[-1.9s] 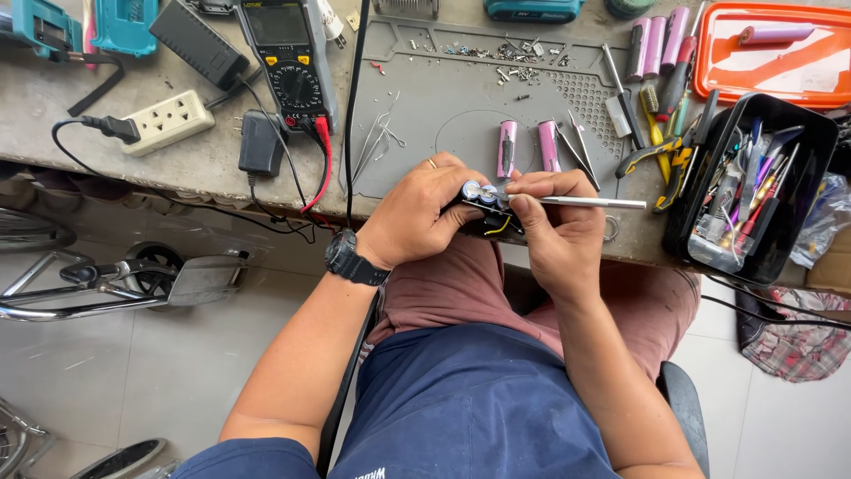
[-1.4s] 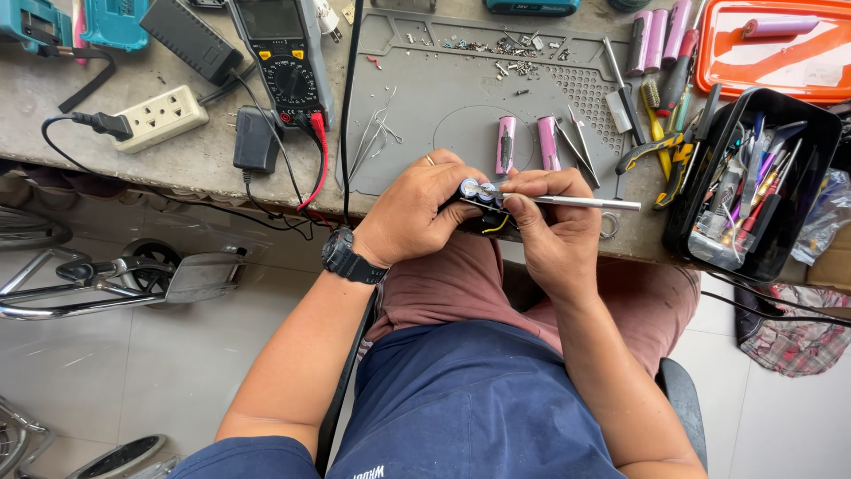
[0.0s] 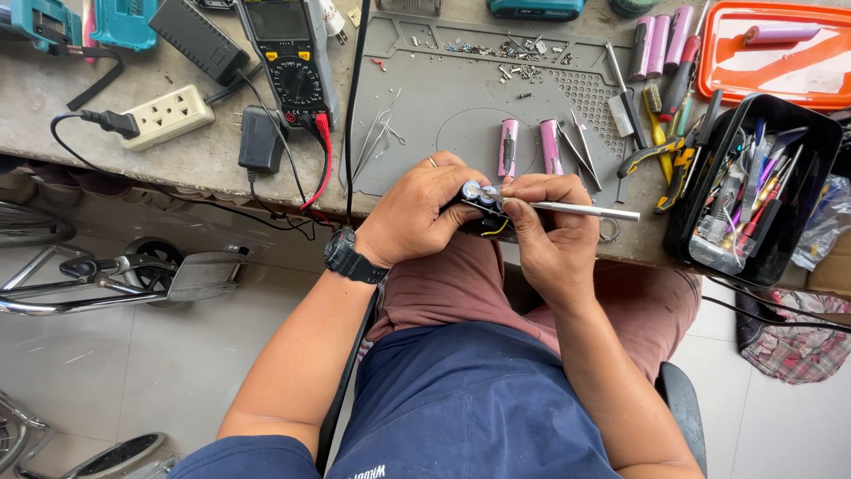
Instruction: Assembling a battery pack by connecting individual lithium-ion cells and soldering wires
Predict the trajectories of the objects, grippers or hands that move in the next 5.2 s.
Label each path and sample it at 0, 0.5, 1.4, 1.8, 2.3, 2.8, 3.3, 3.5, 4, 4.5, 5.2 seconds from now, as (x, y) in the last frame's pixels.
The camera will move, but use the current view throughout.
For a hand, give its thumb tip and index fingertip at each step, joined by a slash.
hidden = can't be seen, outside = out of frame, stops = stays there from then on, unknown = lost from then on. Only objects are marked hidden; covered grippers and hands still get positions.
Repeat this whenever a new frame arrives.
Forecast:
silver craft knife: (568, 208) (571, 209) (561, 235) (552, 240) (553, 237) (552, 242) (550, 239) (548, 237) (559, 233) (552, 235) (562, 229)
right hand: (507, 199)/(524, 198) (508, 202)/(522, 201) (502, 209)/(521, 212) (495, 207)/(509, 213) (497, 207)/(513, 213) (495, 210)/(512, 215) (494, 208)/(510, 212) (493, 207)/(509, 214) (504, 202)/(518, 208) (495, 206)/(512, 211) (502, 203)/(519, 208)

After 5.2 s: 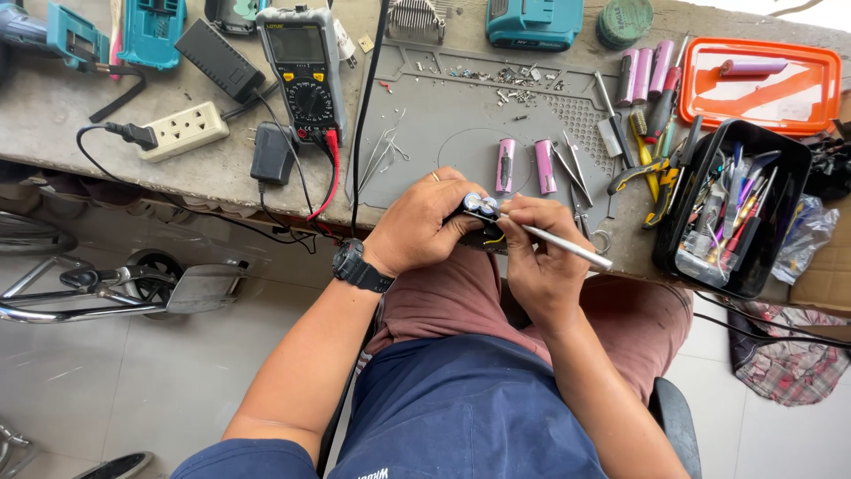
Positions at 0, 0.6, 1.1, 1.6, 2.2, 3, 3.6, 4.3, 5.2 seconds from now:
black battery pack with cells and wires: (483, 220) (482, 216) (482, 216) (482, 217) (484, 218) (511, 246) (490, 215) (489, 208) (472, 219)
silver craft knife: (555, 239) (549, 239) (553, 238) (546, 238) (568, 228) (594, 248) (620, 242) (573, 243) (567, 258)
left hand: (487, 219)/(485, 202) (487, 220)/(486, 203) (489, 218)/(487, 203) (488, 219)/(486, 203) (486, 218)/(487, 200) (500, 245)/(495, 243) (467, 204)/(476, 185) (523, 268)/(467, 197) (434, 226)/(481, 200)
right hand: (498, 215)/(515, 220) (497, 215)/(511, 219) (499, 215)/(513, 221) (494, 214)/(509, 218) (508, 212)/(520, 213) (555, 217)/(569, 221) (578, 207)/(587, 201) (529, 219)/(533, 205) (514, 228)/(524, 221)

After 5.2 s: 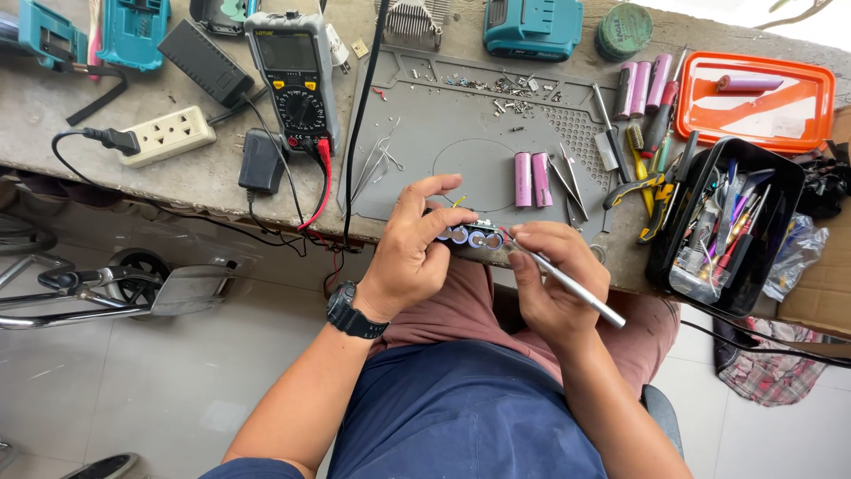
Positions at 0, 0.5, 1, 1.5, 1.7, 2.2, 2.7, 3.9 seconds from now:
black battery pack with cells and wires: (468, 234) (465, 228) (464, 228) (465, 229) (464, 229) (465, 228) (463, 228) (453, 189)
silver craft knife: (564, 279) (543, 283) (529, 282) (527, 280) (527, 281) (525, 278) (530, 277) (613, 245)
left hand: (429, 240)/(477, 217) (475, 235)/(471, 210) (474, 234)/(471, 210) (474, 234)/(471, 209) (474, 234)/(471, 210) (473, 235)/(471, 211) (474, 237)/(472, 211) (461, 205)/(449, 169)
right hand: (510, 247)/(521, 240) (495, 245)/(507, 248) (484, 239)/(494, 244) (484, 240)/(492, 244) (485, 239)/(493, 243) (482, 237)/(490, 246) (486, 238)/(496, 247) (596, 220)/(599, 212)

